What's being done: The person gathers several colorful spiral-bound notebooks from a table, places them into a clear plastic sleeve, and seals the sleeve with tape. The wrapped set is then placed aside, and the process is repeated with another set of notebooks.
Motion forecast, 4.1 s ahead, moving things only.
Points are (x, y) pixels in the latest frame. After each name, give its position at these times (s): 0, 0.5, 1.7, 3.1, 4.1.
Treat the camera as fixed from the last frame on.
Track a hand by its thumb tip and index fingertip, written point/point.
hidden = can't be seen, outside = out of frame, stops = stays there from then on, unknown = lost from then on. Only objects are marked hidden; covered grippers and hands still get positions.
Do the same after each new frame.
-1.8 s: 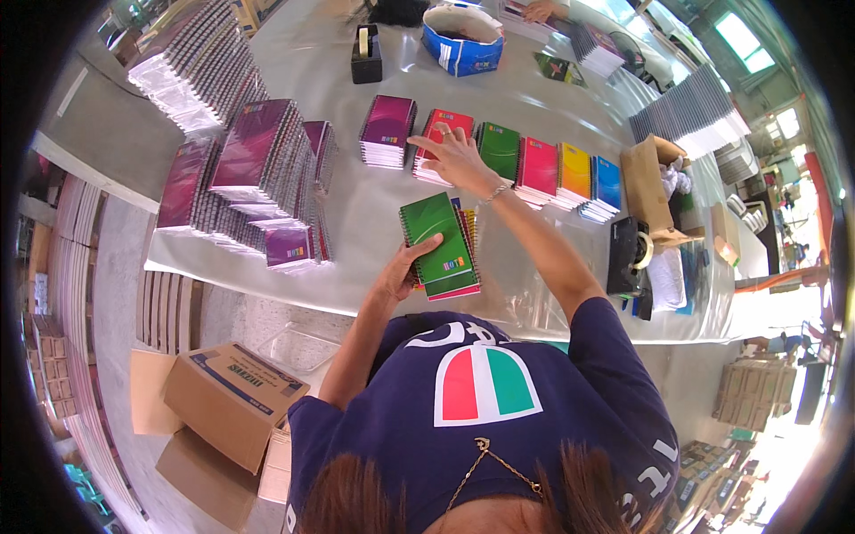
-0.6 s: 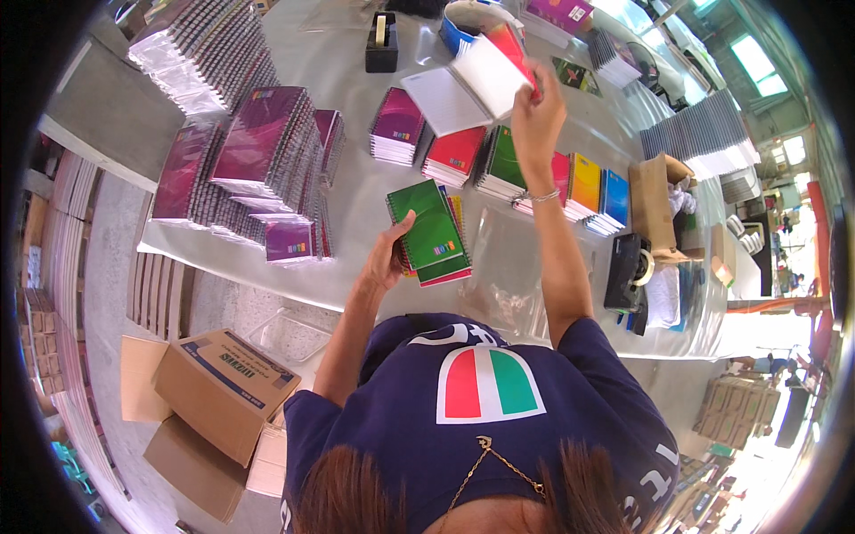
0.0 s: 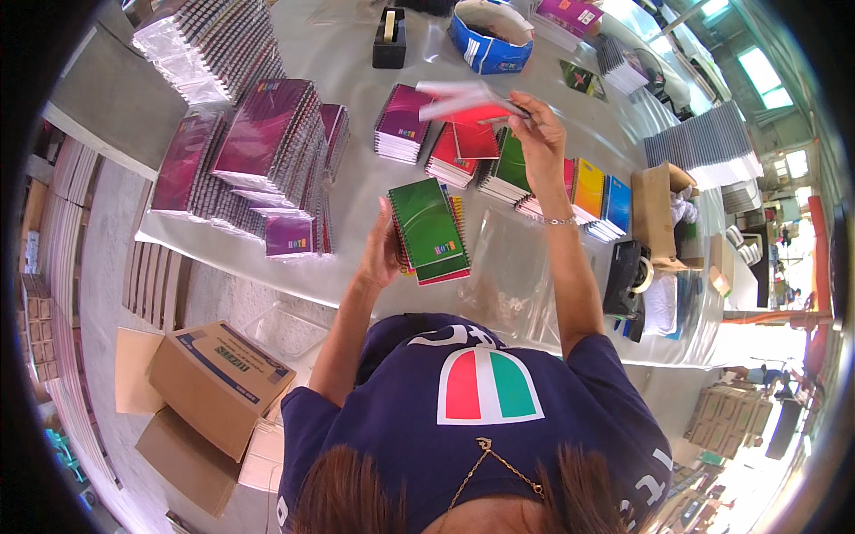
stack of colorful spiral notebooks: (429, 230) (418, 239) (529, 319) (526, 291) (526, 278)
red spiral notebook: (468, 101) (415, 231) hidden hidden hidden
purple spiral notebook: (405, 115) (402, 115) (532, 310) hidden hidden
left hand: (382, 199)/(424, 208) (402, 223)/(417, 223) (528, 285)/(519, 293) (527, 314)/(521, 270) (524, 280)/(506, 259)
right hand: (507, 129)/(509, 103) (412, 137)/(402, 120) (523, 338)/(545, 310) (517, 309)/(535, 281) (534, 291)/(536, 279)

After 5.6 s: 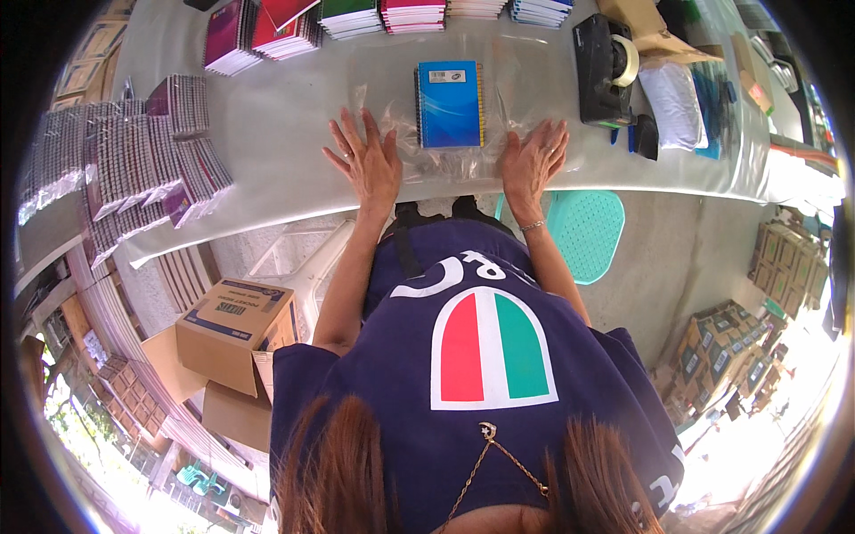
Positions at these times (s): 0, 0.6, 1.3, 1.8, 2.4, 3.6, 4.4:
left hand: (391, 131)/(373, 108) (397, 166)/(380, 141) (440, 171)/(463, 178) (377, 160)/(366, 142) (427, 160)/(407, 153) (388, 128)/(353, 111) (398, 81)/(394, 82)
right hand: (515, 134)/(540, 114) (513, 157)/(517, 141) (540, 154)/(552, 144) (536, 163)/(535, 143) (476, 156)/(490, 139) (539, 116)/(559, 103) (509, 84)/(506, 87)

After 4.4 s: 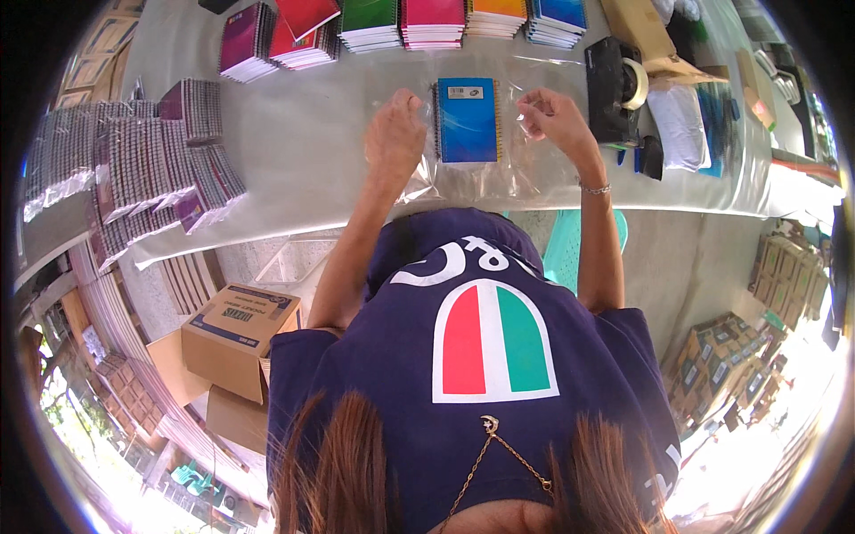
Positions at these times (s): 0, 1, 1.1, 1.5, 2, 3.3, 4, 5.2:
left hand: (415, 99)/(411, 98) (457, 110)/(450, 109) (457, 112)/(451, 109) (449, 110)/(447, 103) (450, 146)/(455, 97) (465, 141)/(460, 87) (449, 131)/(448, 99) (454, 135)/(449, 97)
right hand: (523, 105)/(519, 107) (478, 109)/(482, 111) (478, 109)/(481, 111) (477, 107)/(482, 109) (480, 110)/(481, 117) (461, 139)/(464, 95) (634, 131)/(629, 133) (459, 114)/(469, 115)

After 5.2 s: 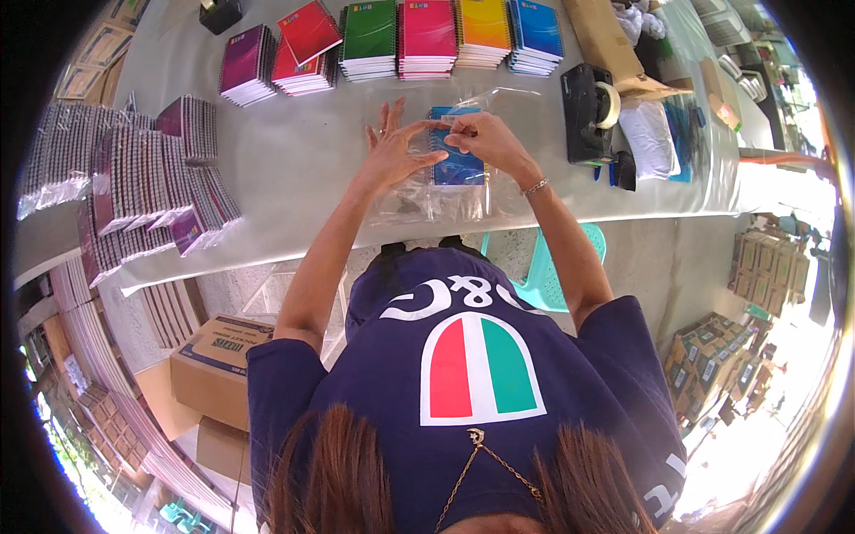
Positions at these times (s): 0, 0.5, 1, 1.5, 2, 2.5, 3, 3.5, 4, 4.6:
left hand: (445, 160)/(439, 125) (444, 155)/(429, 122) (457, 160)/(416, 110) (444, 167)/(425, 113) (441, 177)/(431, 146) (449, 172)/(415, 132) (435, 160)/(437, 142) (447, 149)/(440, 117) (446, 141)/(443, 117) (440, 151)/(445, 140)
right hand: (450, 141)/(458, 142) (451, 146)/(479, 132) (467, 160)/(478, 118) (471, 163)/(477, 122) (514, 137)/(519, 126) (465, 182)/(482, 130) (462, 156)/(461, 135) (457, 144)/(454, 116) (456, 137)/(452, 118) (455, 164)/(453, 138)

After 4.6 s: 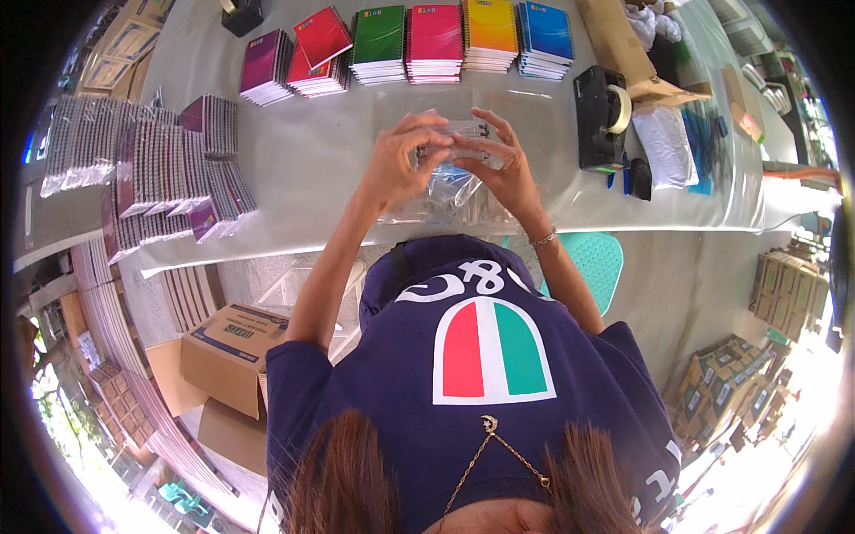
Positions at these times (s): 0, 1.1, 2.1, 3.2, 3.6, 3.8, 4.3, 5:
stack of colorful spiral notebooks: (453, 150) (454, 148) (455, 153) (476, 119) (468, 151) stops
clear plastic wrapping sheet: (453, 150) (454, 148) (455, 153) (479, 119) (469, 154) stops
left hand: (443, 153)/(448, 142) (443, 164)/(448, 164) (448, 171)/(455, 150) (449, 164)/(428, 98) (468, 179)/(450, 128) (462, 179)/(442, 125) (453, 174)/(450, 157) (390, 147)/(389, 98)
right hand: (458, 166)/(455, 141) (623, 182)/(617, 186) (467, 153)/(467, 170) (473, 150)/(497, 107) (467, 171)/(487, 126) (476, 170)/(499, 124) (503, 160)/(506, 146) (545, 147)/(544, 112)

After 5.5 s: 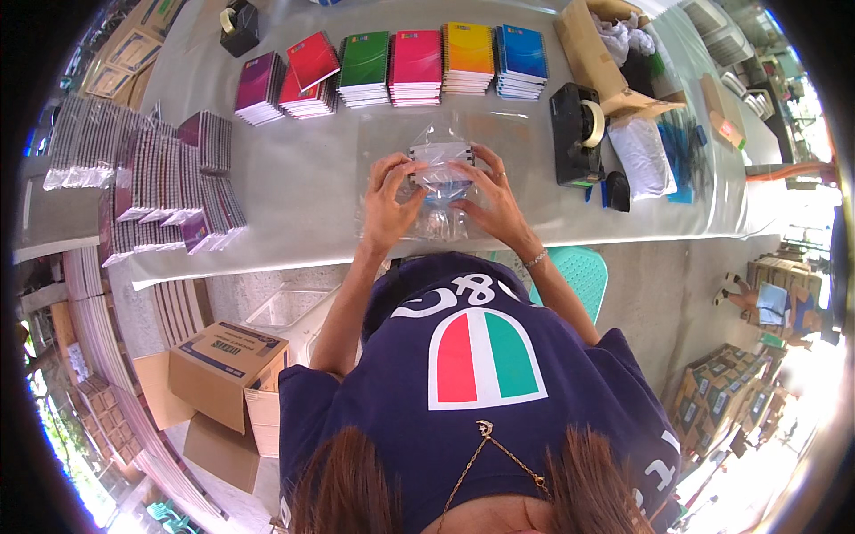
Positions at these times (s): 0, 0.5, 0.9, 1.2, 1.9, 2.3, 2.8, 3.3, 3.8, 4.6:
left hand: (428, 190)/(419, 164) (428, 171)/(428, 157) (432, 155)/(433, 142) (431, 157)/(436, 146) (439, 185)/(442, 178) (436, 185)/(438, 183) (437, 184)/(438, 184) (437, 189)/(442, 186) (442, 189)/(447, 187) (435, 209)/(458, 160)
right hand: (457, 203)/(456, 163) (449, 166)/(452, 149) (449, 153)/(442, 143) (447, 180)/(442, 149) (559, 159)/(567, 148) (596, 166)/(593, 170) (590, 206)/(591, 209) (462, 180)/(458, 195) (456, 176)/(458, 194) (446, 186)/(468, 203)

